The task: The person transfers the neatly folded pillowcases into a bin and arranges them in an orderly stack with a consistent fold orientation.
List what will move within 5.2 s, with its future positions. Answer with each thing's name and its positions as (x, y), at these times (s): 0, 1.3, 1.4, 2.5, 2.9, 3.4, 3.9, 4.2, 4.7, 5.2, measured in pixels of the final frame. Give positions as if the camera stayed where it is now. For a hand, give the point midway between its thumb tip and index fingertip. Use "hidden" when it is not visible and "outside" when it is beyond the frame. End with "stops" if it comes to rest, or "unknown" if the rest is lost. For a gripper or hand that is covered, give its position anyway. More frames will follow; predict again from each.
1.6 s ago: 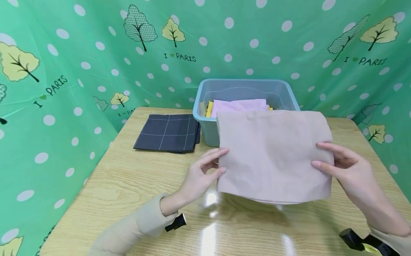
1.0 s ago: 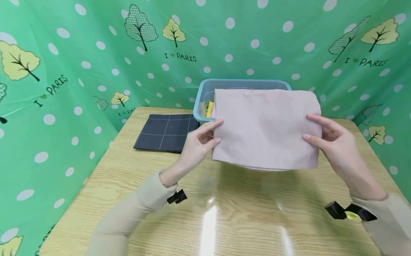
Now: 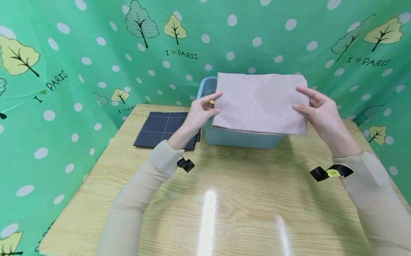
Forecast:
folded pale pink pillowcase: (261, 103) (251, 95) (251, 96) (239, 109) stops
left hand: (219, 100) (214, 89) (214, 89) (195, 97) (186, 104) (172, 110) (160, 117) (153, 121) (146, 124) (143, 127)
right hand: (294, 94) (278, 85) (278, 86) (256, 103) (241, 112) (222, 123) (207, 134) (201, 137) (196, 140) (192, 140)

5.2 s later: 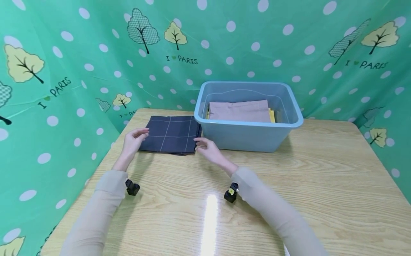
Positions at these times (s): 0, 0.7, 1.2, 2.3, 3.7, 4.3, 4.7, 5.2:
folded navy checked pillowcase: (170, 134) (170, 134) (170, 134) (170, 136) (162, 138) (155, 132) (155, 126) (163, 118)
left hand: (144, 130) (139, 135) (138, 134) (139, 140) (130, 134) (116, 131) (117, 121) (124, 114)
right hand: (193, 144) (192, 142) (191, 138) (189, 141) (182, 138) (177, 132) (179, 124) (188, 116)

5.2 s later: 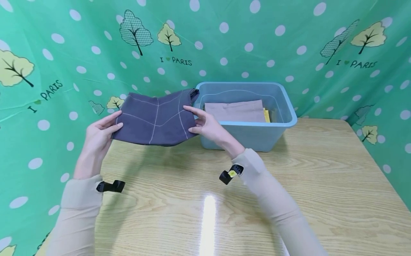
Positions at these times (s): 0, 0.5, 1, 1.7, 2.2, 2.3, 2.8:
folded navy checked pillowcase: (155, 119) (168, 113) (182, 109) (204, 104) (217, 100) (219, 99) hidden
left hand: (118, 116) (130, 109) (147, 102) (168, 97) (180, 95) (182, 95) unknown
right hand: (183, 117) (195, 112) (212, 107) (234, 102) (248, 99) (250, 98) unknown

